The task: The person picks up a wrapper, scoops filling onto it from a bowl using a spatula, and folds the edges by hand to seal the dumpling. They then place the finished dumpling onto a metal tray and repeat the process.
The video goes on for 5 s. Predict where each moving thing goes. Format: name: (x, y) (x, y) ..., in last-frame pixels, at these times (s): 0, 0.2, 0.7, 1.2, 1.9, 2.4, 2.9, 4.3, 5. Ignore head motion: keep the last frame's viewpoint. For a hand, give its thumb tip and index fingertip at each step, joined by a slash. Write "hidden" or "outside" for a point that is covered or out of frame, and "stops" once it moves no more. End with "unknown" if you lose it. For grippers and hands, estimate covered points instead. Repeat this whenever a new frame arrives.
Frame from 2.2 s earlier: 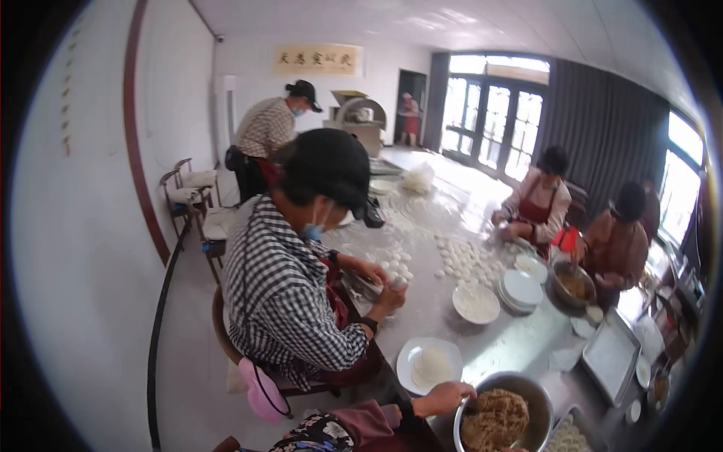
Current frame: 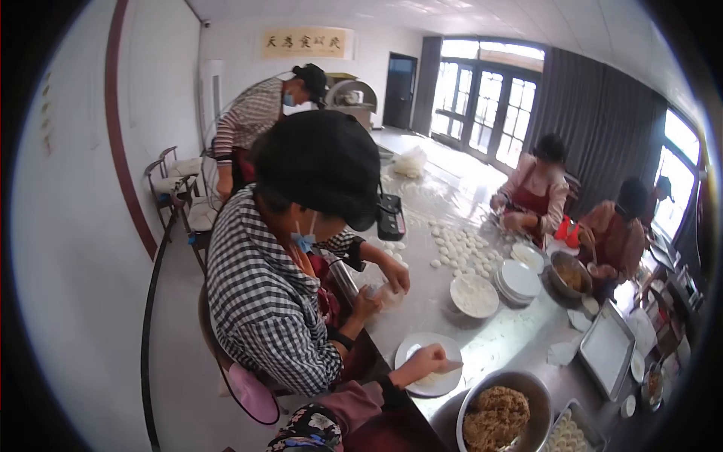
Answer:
round dumpling wrapper: (447, 366) (439, 379) (449, 392) (447, 397) (493, 414) (511, 422) (481, 398) (499, 427) (489, 422)
flat metal filling spatula: hidden (510, 443) (536, 445) (531, 444) (543, 438) (514, 442) (532, 447) (512, 443) (515, 437)
left hand: (443, 362)/(442, 360) (427, 372)/(432, 368) (443, 391)/(448, 381) (444, 396)/(451, 385) (484, 400)/(493, 402) (498, 402)/(512, 414) (467, 381)/(482, 388) (489, 408)/(501, 418) (479, 405)/(492, 412)
right hand: outside/(507, 451) outside outside (528, 450)/(530, 446) outside/(544, 446) outside outside outside outside/(525, 451)

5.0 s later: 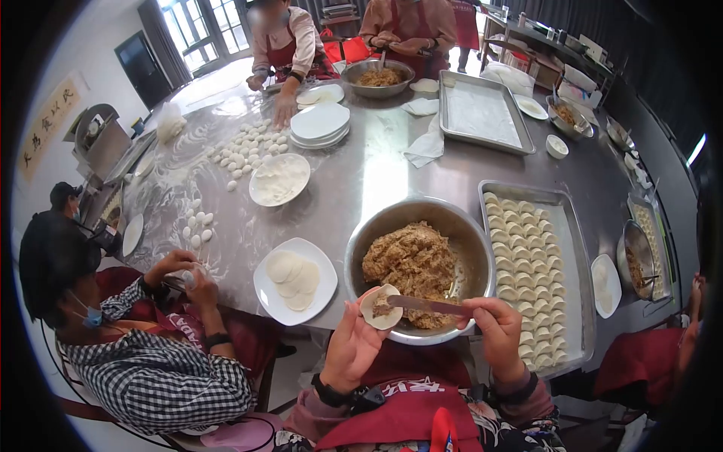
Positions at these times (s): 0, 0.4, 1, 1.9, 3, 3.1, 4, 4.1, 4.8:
round dumpling wrapper: (382, 306) (372, 303) (402, 311) (407, 323) (402, 336) (402, 337) (407, 339) stops
flat metal filling spatula: (427, 305) (440, 294) (463, 317) (475, 320) stops
left hand: (347, 301)/(379, 288) (330, 296)/(369, 285) (367, 301)/(403, 293) (417, 335)/(417, 309) (408, 346)/(404, 321) (409, 345)/(407, 321) (410, 342)/(415, 324) stops
right hand: (476, 311)/(465, 303) (491, 294)/(479, 288) (468, 332)/(473, 305) (425, 319)/(430, 314) (420, 338)/(425, 329) (420, 336)/(424, 328) (421, 337)/(426, 332) (421, 337)/(426, 331) (416, 340)/(422, 335)

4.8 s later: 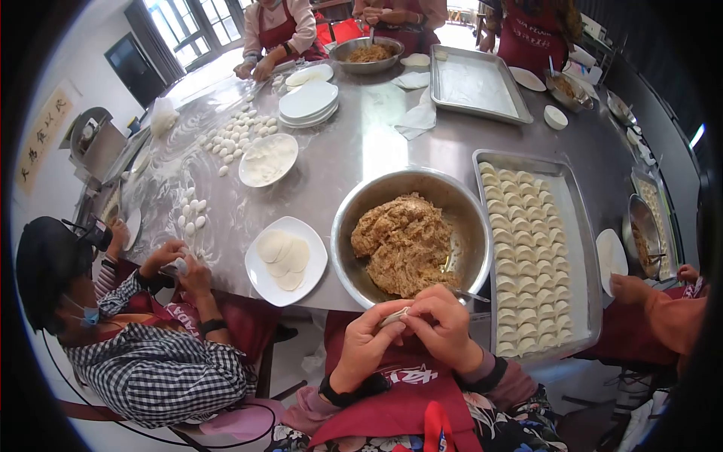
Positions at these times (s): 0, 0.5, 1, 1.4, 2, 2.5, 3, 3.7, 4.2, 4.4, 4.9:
left hand: (400, 324)/(405, 302) (392, 314)/(393, 286) (399, 317)/(395, 290) (387, 313)/(387, 288) (388, 314)/(384, 286) (399, 318)/(399, 292) (396, 317)/(397, 292) (398, 322)/(393, 292) (406, 326)/(408, 306) (411, 323)/(411, 307) (418, 324)/(415, 293)
right hand: (405, 317)/(410, 311) (406, 312)/(410, 305) (404, 309)/(406, 300) (398, 312)/(402, 305) (400, 313)/(402, 304) (402, 308)/(406, 299) (398, 310)/(399, 305) (400, 316)/(402, 297) (401, 326)/(395, 317) (406, 326)/(399, 313) (415, 317)/(410, 304)

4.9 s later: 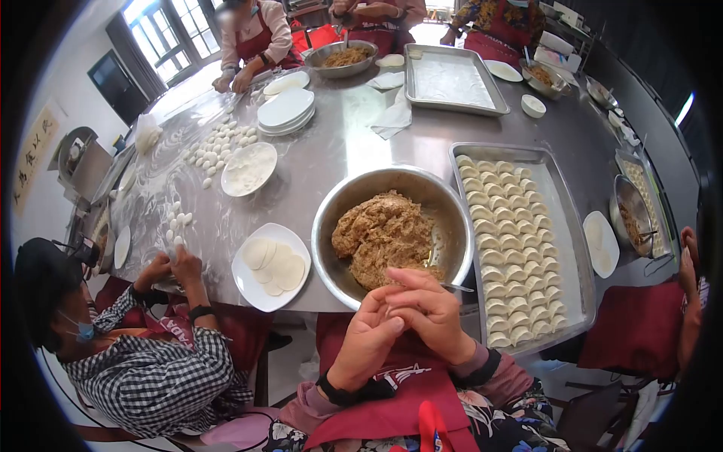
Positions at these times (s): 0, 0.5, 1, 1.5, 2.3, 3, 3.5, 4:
round dumpling wrapper: hidden (407, 308) (408, 308) (390, 315) (398, 314) (405, 314) (436, 314) (498, 331)
left hand: (398, 317)/(394, 287) (373, 315)/(400, 293) (369, 301)/(409, 284) (369, 296)/(403, 287) (378, 294)/(410, 302) (382, 292)/(419, 290) (395, 291)/(440, 289) (476, 307)/(499, 294)
right hand: (396, 311)/(389, 297) (411, 306)/(406, 289) (416, 302)/(412, 286) (401, 308)/(392, 304) (386, 330)/(388, 323) (410, 313)/(402, 309) (442, 306)/(435, 292) (496, 333)/(500, 309)

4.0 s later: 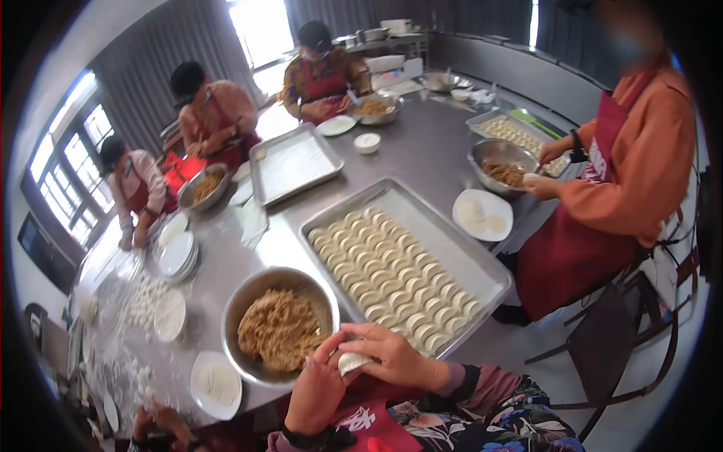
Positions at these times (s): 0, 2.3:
round dumpling wrapper: (354, 362) (379, 208)
left hand: (306, 355)/(342, 335) (229, 375)/(237, 367)
right hand: (358, 363)/(345, 346) (376, 207)/(378, 205)

